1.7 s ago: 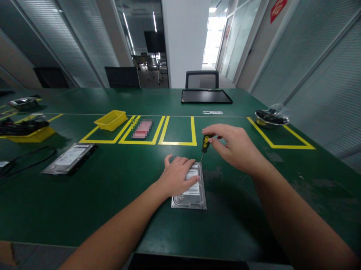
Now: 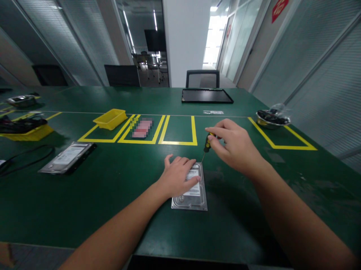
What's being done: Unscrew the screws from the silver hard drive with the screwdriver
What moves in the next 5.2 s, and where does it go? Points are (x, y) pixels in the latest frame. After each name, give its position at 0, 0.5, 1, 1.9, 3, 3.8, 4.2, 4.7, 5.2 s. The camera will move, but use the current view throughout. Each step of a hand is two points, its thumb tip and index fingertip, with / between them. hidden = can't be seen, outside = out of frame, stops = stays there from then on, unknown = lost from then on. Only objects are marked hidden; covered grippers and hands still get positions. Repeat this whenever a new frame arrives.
black and yellow screwdriver: (208, 146) (208, 146) (209, 145) (208, 145) (209, 149) (220, 135) (225, 140) (226, 156) (221, 160)
right hand: (211, 136)/(205, 133) (210, 137)/(208, 137) (217, 137)/(208, 130) (212, 137)/(207, 133) (203, 136)/(220, 140) (224, 132)/(231, 130) (228, 144)/(236, 140) (229, 161)/(235, 161) (222, 166)/(228, 167)

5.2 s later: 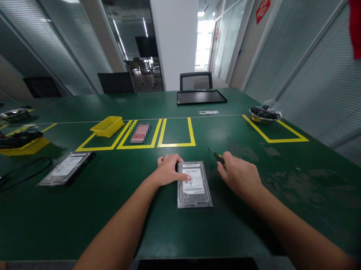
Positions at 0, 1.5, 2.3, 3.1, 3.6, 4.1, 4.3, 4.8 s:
right hand: (221, 163)/(226, 164) (218, 168)/(221, 165) (224, 161)/(231, 160) (292, 167)/(301, 168) (297, 166)/(299, 169) (296, 167)/(297, 170) (295, 166)/(298, 169) (297, 160)/(300, 166)

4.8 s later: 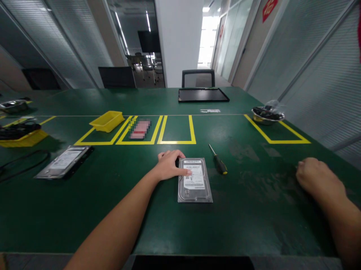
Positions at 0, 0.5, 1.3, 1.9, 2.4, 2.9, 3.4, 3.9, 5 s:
left hand: (191, 173)/(184, 161) (191, 173)/(184, 160) (188, 171)/(183, 160) (188, 171)/(183, 161) (188, 173)/(183, 160) (189, 172)/(184, 160) (181, 162)/(182, 154) (182, 171)/(184, 166) (185, 178)/(190, 177)
right hand: (299, 162)/(301, 168) (264, 151)/(272, 158) (191, 169)/(192, 175) (192, 172)/(192, 176) (190, 174)/(190, 178) (190, 174)/(190, 178) (189, 173)/(190, 177) (190, 172)/(191, 175) (191, 176)/(192, 179)

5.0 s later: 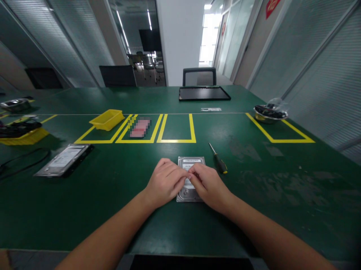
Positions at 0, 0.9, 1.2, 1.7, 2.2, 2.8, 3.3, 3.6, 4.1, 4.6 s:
left hand: (184, 177)/(188, 176) (185, 176)/(187, 176) (181, 172)/(187, 168) (181, 171)/(183, 172) (179, 172)/(181, 172) (181, 171)/(183, 171) (182, 171)/(184, 172) (182, 171)/(186, 172) (181, 171)/(184, 174) (182, 173)/(184, 175)

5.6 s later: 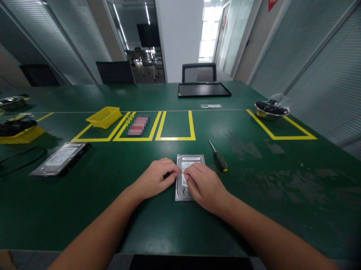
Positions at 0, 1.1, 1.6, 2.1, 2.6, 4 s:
right hand: (188, 177)/(185, 179) (188, 179)/(185, 180) (188, 178)/(185, 179) (188, 177)/(185, 180) (187, 177)/(185, 180) (194, 169)/(191, 170)

